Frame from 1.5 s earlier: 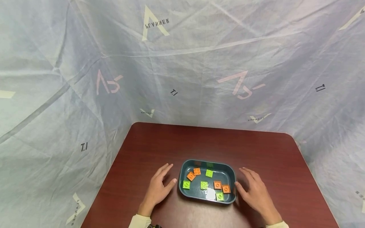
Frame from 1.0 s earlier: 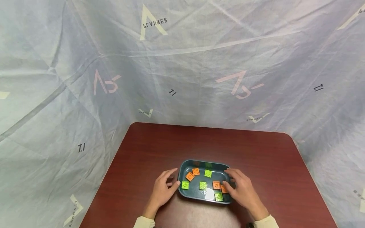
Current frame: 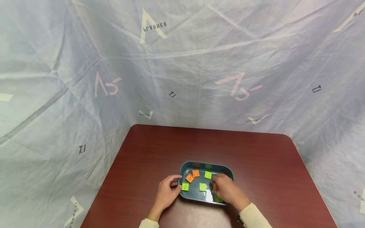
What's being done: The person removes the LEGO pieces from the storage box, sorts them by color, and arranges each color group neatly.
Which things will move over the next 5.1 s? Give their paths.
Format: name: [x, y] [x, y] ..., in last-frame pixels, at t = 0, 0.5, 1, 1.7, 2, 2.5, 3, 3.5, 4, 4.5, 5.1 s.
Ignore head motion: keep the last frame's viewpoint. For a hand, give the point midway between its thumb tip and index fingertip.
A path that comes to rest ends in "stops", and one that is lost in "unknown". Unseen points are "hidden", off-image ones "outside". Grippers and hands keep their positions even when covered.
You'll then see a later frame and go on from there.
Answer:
orange square LEGO piece: [214, 186] [214, 185] [213, 184] [218, 182] [222, 182] [234, 184] [245, 188] [242, 194] stops
right hand: [213, 188] [214, 188] [210, 185] [219, 186] [223, 186] [236, 187] [247, 192] [244, 197] [243, 198] [242, 198] [241, 186]

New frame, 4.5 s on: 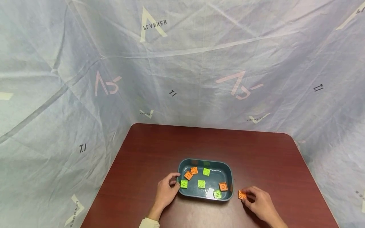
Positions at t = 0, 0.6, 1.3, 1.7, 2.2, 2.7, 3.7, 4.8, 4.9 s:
right hand: [243, 198] [242, 185] [232, 178] [223, 178] [211, 180] [202, 182] [199, 185] [203, 181] [204, 180]

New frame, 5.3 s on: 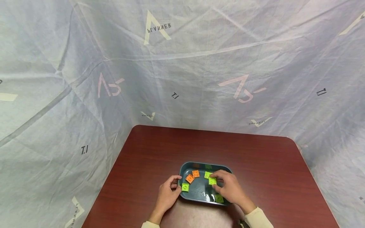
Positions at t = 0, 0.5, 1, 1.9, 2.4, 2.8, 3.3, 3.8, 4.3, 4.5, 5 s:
lime green square LEGO piece: [213, 181] [228, 178] [243, 181] [244, 185] stops
right hand: [211, 183] [227, 180] [242, 182] [244, 188] [245, 188] [244, 186] [245, 182] [241, 178] [231, 177] [226, 176] [217, 175]

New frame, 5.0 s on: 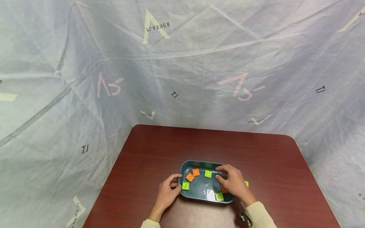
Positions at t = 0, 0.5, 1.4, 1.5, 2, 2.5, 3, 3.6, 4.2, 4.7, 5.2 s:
lime green square LEGO piece: [208, 174] [208, 174] [207, 174] [207, 175] [208, 174] [208, 171] [213, 171] [232, 171] [247, 173] [252, 178] [253, 182]
right hand: [217, 174] [208, 174] [207, 176] [207, 176] [208, 175] [208, 173] [213, 173] [232, 173] [247, 176] [252, 180] [254, 184]

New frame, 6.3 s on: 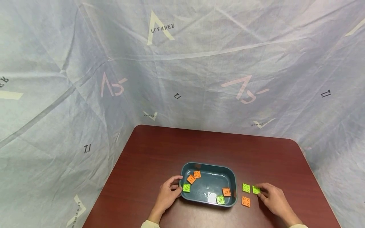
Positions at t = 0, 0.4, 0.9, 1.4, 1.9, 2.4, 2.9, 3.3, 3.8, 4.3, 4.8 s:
right hand: [258, 193] [257, 191] [252, 181] [245, 180] [234, 182] [226, 189] [220, 194] [217, 198] [217, 198] [217, 200] [215, 199]

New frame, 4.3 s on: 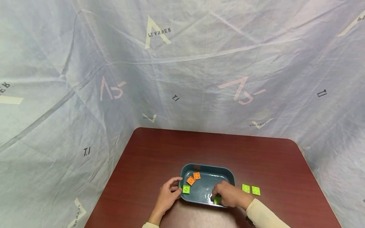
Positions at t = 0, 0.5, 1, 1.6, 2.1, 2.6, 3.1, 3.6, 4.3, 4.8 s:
lime green square LEGO piece: [218, 200] [216, 198] [214, 194] [219, 188] [224, 187] [231, 184] [241, 181] [256, 180] [267, 185] [268, 189]
right hand: [217, 201] [214, 199] [213, 196] [217, 191] [222, 189] [230, 188] [242, 185] [256, 182] [268, 188] [269, 191]

